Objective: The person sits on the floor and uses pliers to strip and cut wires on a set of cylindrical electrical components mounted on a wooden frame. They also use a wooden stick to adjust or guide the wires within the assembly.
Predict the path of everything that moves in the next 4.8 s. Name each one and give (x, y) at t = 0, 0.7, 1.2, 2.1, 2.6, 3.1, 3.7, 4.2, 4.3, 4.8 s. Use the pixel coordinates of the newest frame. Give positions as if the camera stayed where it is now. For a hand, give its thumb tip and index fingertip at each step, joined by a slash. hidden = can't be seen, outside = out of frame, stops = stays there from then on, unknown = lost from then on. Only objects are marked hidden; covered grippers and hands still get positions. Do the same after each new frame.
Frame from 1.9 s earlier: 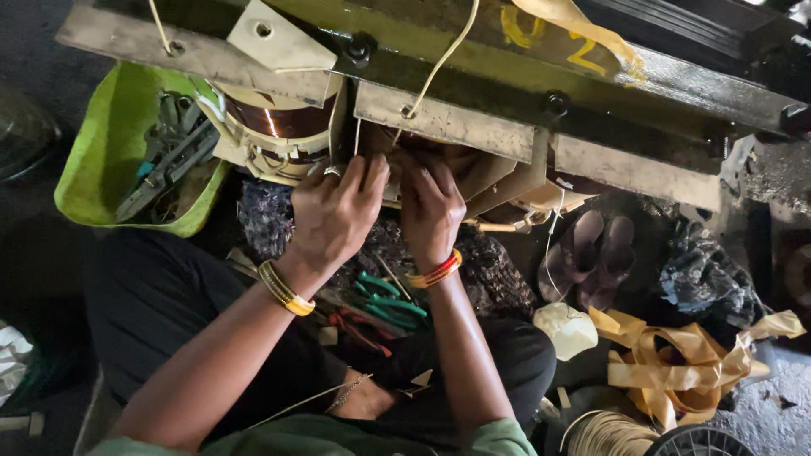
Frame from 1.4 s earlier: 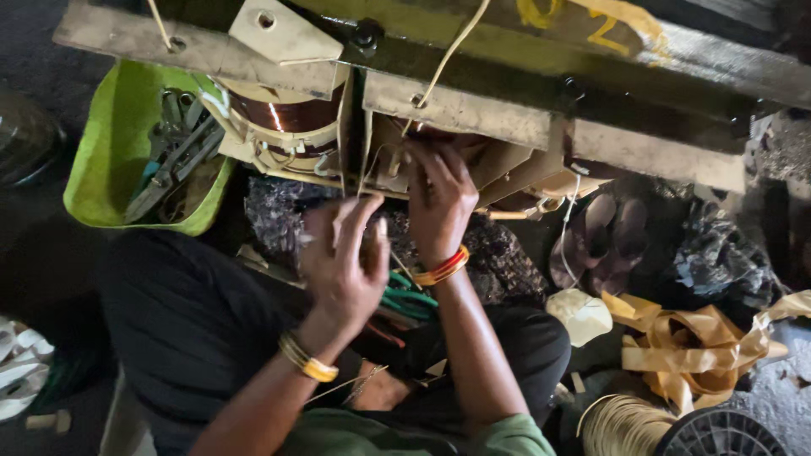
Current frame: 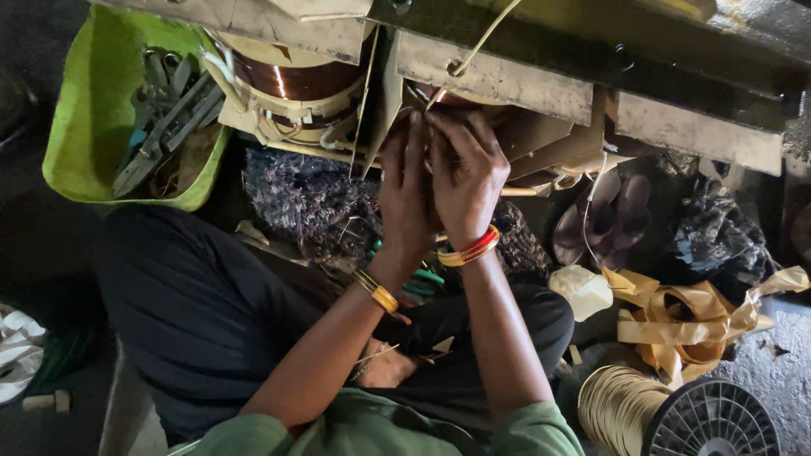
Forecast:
cream insulated lead wire: (488, 33) (482, 28) outside outside outside outside outside outside outside outside
left hand: (431, 159)/(412, 112) (423, 131)/(425, 115) (432, 126)/(431, 113) (420, 119)/(422, 108) (427, 137)/(424, 103) (432, 129)/(432, 110) (416, 127)/(423, 111) (426, 136)/(425, 105) (429, 137)/(428, 107) (435, 126)/(431, 106)
right hand: (439, 136)/(433, 114) (448, 128)/(459, 118) (460, 132)/(472, 134) (445, 130)/(447, 103) (446, 125)/(451, 98) (453, 118)/(460, 106) (438, 138)/(446, 102) (440, 126)/(446, 103) (448, 125)/(445, 105) (451, 121)/(449, 127)

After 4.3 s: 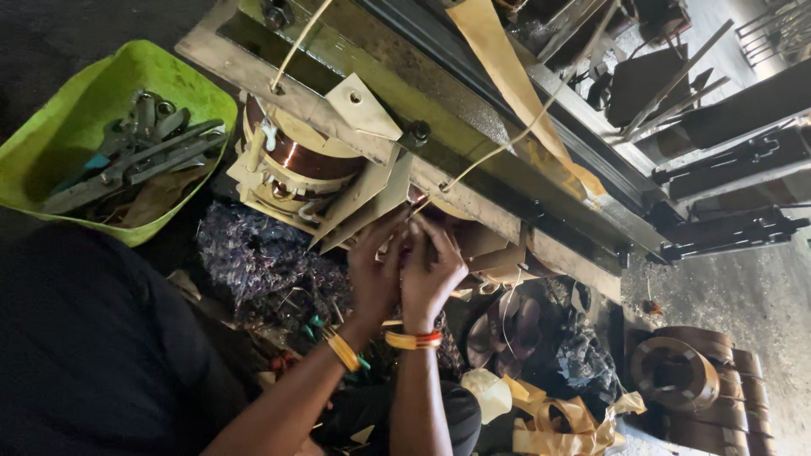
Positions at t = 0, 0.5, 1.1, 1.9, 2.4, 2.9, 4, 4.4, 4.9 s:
right hand: (418, 229)/(418, 215) (419, 226)/(415, 230) (412, 229)/(419, 212) (421, 221)/(425, 214) (416, 234)/(423, 222) (412, 231)/(422, 217) (419, 231)/(425, 212) (410, 229)/(419, 212) (424, 226)/(441, 212)

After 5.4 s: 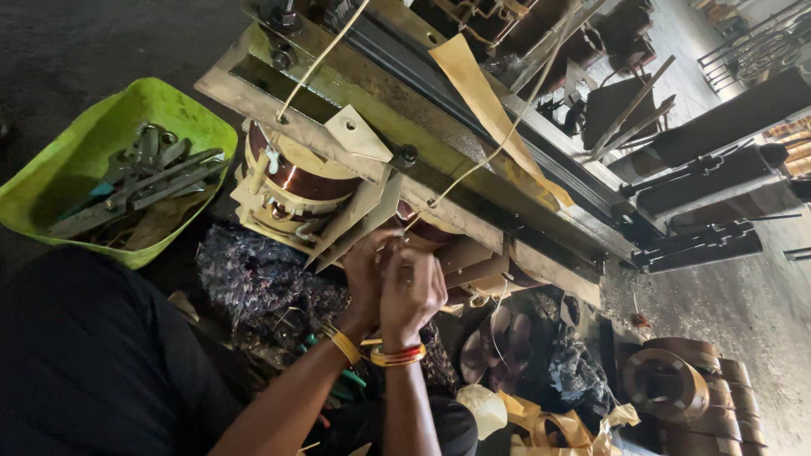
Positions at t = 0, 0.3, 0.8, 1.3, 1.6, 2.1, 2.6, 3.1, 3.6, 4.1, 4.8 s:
cream insulated lead wire: (501, 148) (495, 146) (501, 149) (492, 146) (496, 146) (498, 152) (496, 139) (501, 149) (497, 143) (478, 138) hidden
right hand: (399, 246)/(404, 253) (405, 241)/(415, 227) (399, 242)/(411, 230) (409, 238)/(424, 235) (405, 243)/(413, 242) (399, 241)/(412, 228) (421, 238)/(431, 228) (420, 244)/(427, 236) (406, 238)/(418, 225) (430, 253)/(430, 228) (373, 385)/(375, 376)

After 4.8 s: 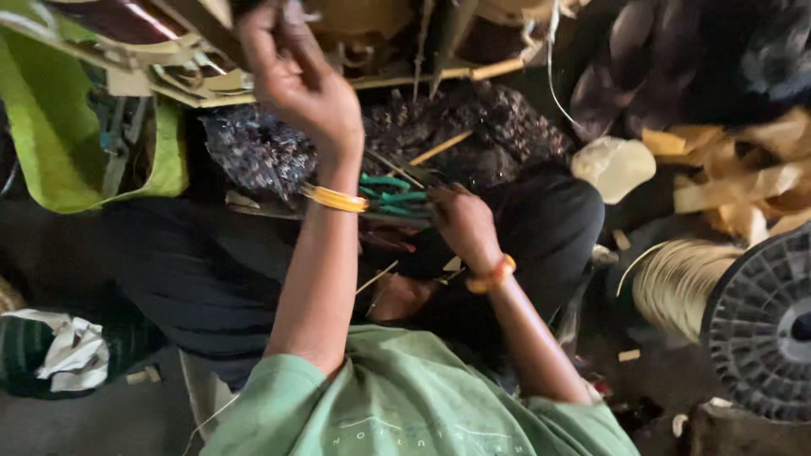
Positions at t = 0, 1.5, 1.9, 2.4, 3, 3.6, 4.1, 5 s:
green-handled needle-nose pliers: (399, 196) (367, 80) (351, 67) (358, 49) (320, 34) (436, 185) (412, 199) (382, 208)
left hand: (295, 21)/(297, 11) (311, 12)/outside (305, 25)/(306, 17) (314, 36)/(315, 29) (307, 45)/outside outside (336, 39)/(300, 3) (259, 81)/(267, 76)
right hand: (434, 205)/(432, 194) (390, 96)/(355, 97) (357, 87)/(334, 114) (366, 64)/(348, 106) (328, 43)/(301, 64) (428, 183)/(424, 187) (410, 202)/(417, 183) (330, 43)/(332, 27)

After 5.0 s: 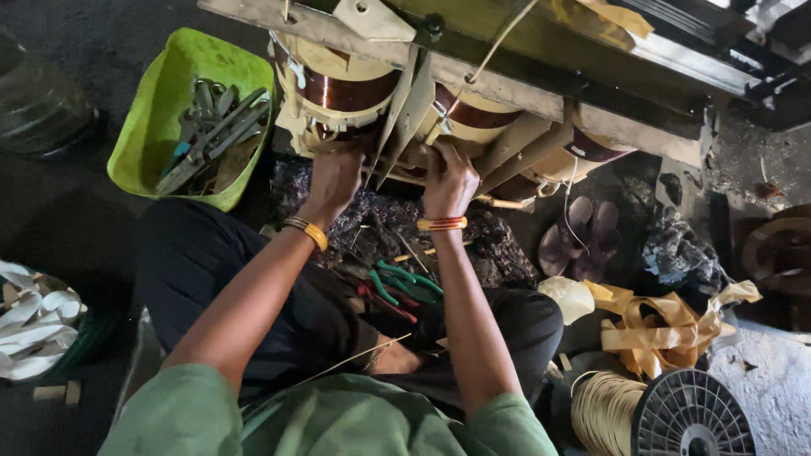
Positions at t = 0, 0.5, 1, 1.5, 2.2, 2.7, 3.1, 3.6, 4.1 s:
yellowish stick-like sleeve: (421, 253) (421, 253) (421, 253) (421, 253) (421, 253) (441, 224) (463, 194) (427, 208) (381, 235)
left hand: (355, 156)/(360, 155) (359, 155)/(369, 145) (426, 129)/(383, 115) (410, 99)/(395, 117) (241, 291)/(240, 286) (36, 255)/(42, 243) (309, 191)/(322, 182) (424, 241)/(441, 209) (408, 227)/(408, 217)
right hand: (430, 147)/(435, 139) (433, 145)/(438, 137) (432, 176)/(436, 159) (458, 262)/(457, 251) (446, 234)/(446, 224) unknown

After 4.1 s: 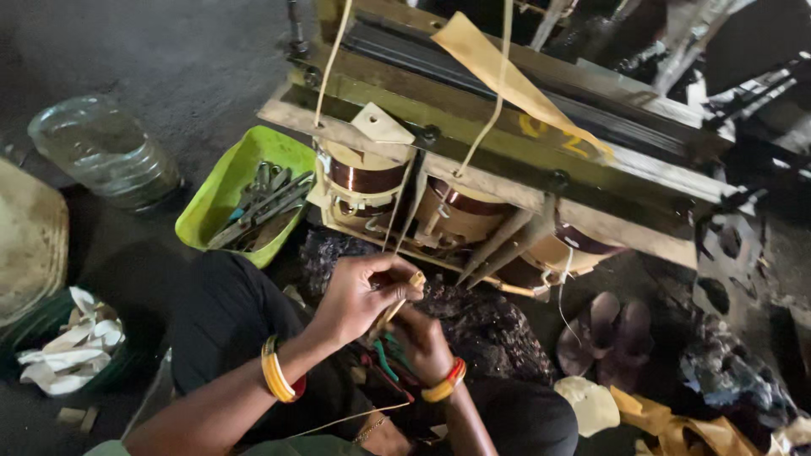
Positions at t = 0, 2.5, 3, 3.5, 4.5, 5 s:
yellowish stick-like sleeve: (398, 303) hidden outside outside (587, 50) (565, 58)
cream insulated lead wire: (498, 111) (556, 94) outside outside (515, 136) (491, 148)
left hand: (413, 290)/(415, 281) outside (631, 33)/outside (626, 31)/(659, 43) (456, 154)/(473, 146) (471, 170)/(468, 165)

